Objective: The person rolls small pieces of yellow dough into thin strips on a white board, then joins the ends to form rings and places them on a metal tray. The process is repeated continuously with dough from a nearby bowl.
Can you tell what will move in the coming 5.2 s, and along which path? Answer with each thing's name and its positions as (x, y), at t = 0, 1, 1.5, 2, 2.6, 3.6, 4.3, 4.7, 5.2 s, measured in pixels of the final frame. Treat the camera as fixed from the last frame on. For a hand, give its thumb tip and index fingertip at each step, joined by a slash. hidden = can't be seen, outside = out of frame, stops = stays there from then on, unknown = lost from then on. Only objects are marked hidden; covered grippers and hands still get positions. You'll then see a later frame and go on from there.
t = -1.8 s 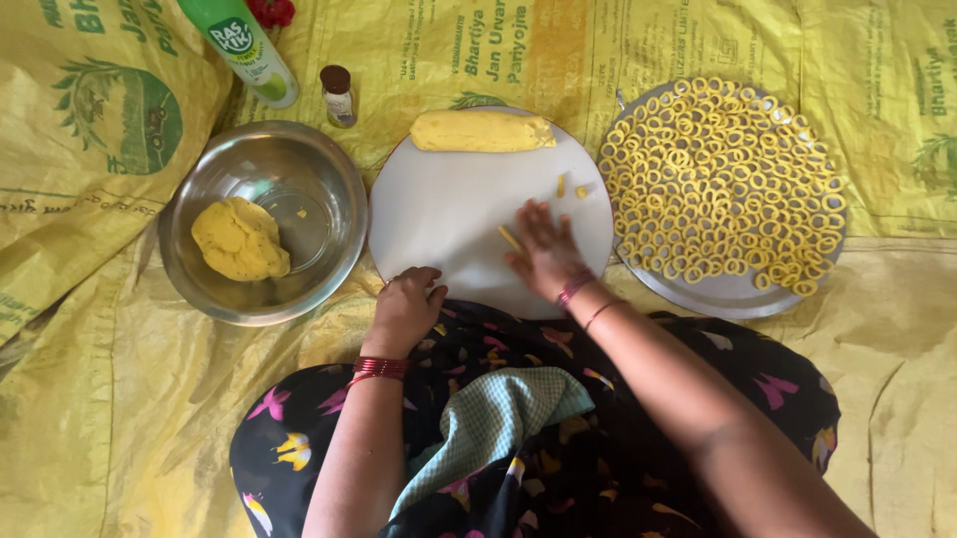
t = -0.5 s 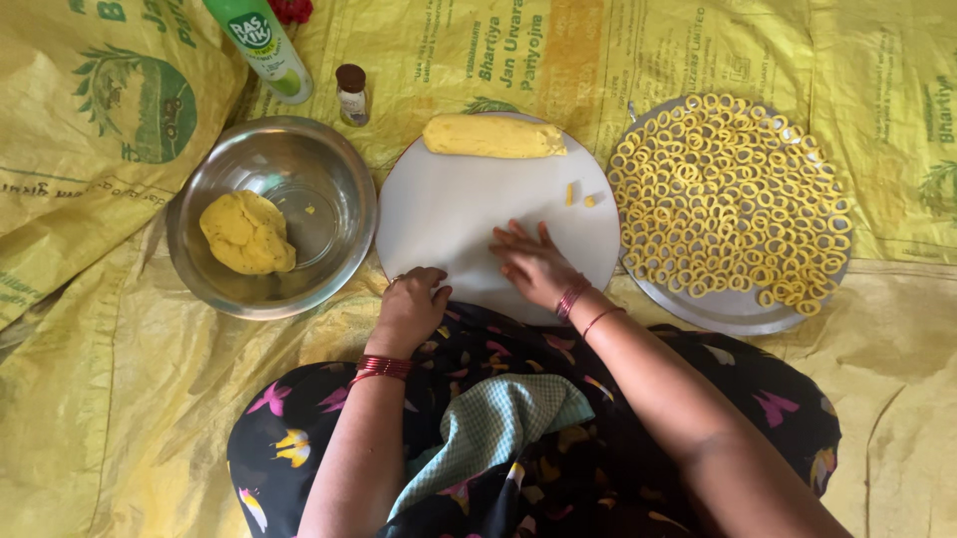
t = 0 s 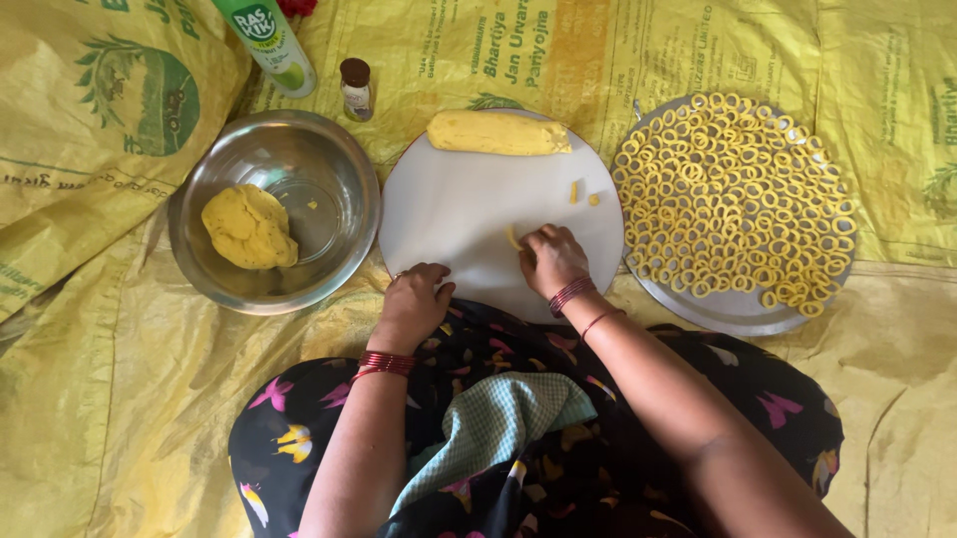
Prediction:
thin yellow dough strip: (514, 239) (525, 220) (518, 217) (514, 265) (510, 267) hidden hidden (531, 240) (501, 211)
left hand: (451, 286)/(446, 273) (419, 268)/(405, 262) (419, 267)/(408, 259) (423, 267)/(413, 258) stops
right hand: (520, 253)/(524, 244) (510, 247)/(539, 201) (503, 234)/(530, 190) (506, 292)/(526, 240) (511, 297)/(519, 243) (484, 273)/(469, 229) (459, 241)/(452, 194) (487, 294)/(478, 246) (433, 230)/(429, 184)

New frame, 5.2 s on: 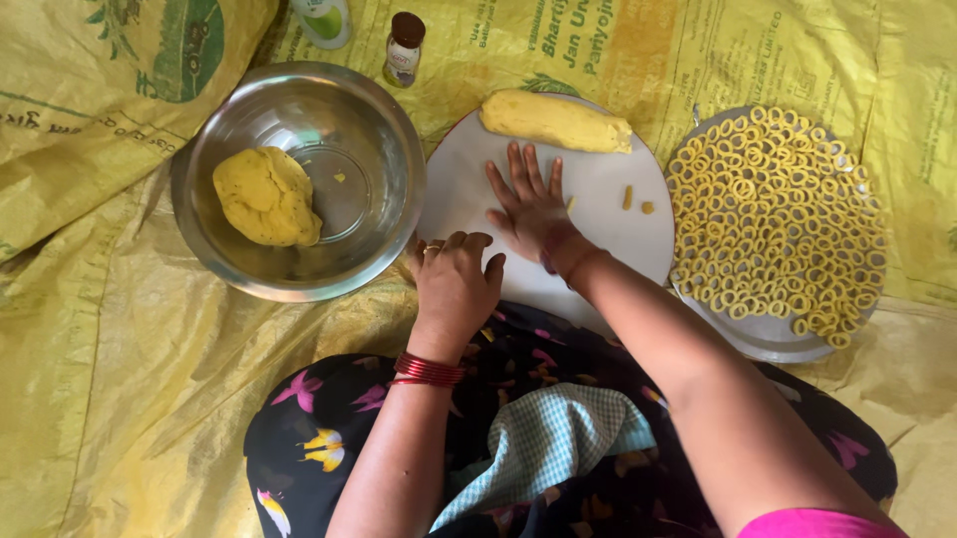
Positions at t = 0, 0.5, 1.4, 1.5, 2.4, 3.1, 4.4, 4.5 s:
thin yellow dough strip: (568, 205) (582, 235) (537, 227) (544, 229) (564, 251) (558, 234) (569, 263) (569, 263)
right hand: (489, 214)/(490, 165) (513, 274)/(506, 225) (566, 221)/(565, 216) (577, 238)/(578, 235) (600, 218)/(603, 198) (547, 236)/(549, 182) (599, 214)/(617, 159) (619, 201)/(641, 149)

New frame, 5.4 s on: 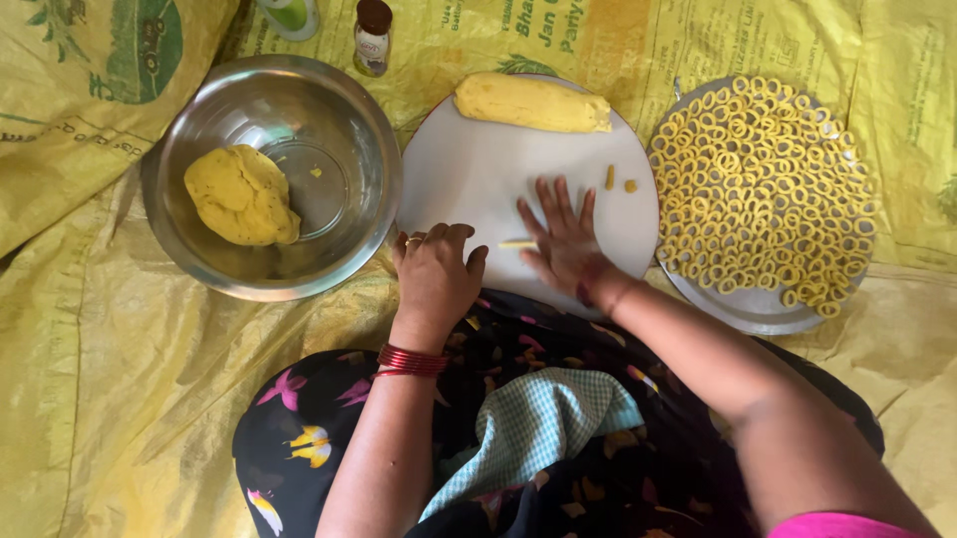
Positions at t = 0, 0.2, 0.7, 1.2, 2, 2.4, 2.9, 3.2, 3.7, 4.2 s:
thin yellow dough strip: (534, 245) (547, 252) (564, 240) (563, 239) (555, 268) (615, 276) (604, 282) (602, 280) (579, 275) (558, 288)
short yellow dough strip piece: hidden hidden hidden hidden hidden hidden hidden (588, 275) (598, 212) (598, 212)
left hand: (481, 251)/(468, 234) (478, 254)/(467, 236) (482, 251)/(469, 231) (482, 250)/(469, 232) (521, 277)/(519, 260) (581, 282)/(585, 257) (573, 278)/(575, 258) (564, 273)/(561, 261) (527, 243)/(535, 241) (526, 256)/(532, 254)
right hand: (522, 253)/(523, 203) (584, 202)/(605, 149) (482, 252)/(483, 200) (483, 255)/(480, 203) (561, 262)/(561, 255) (588, 257)/(573, 256) (575, 268)/(562, 249) (584, 260)/(572, 238) (566, 263)/(552, 248) (545, 285)/(531, 280)

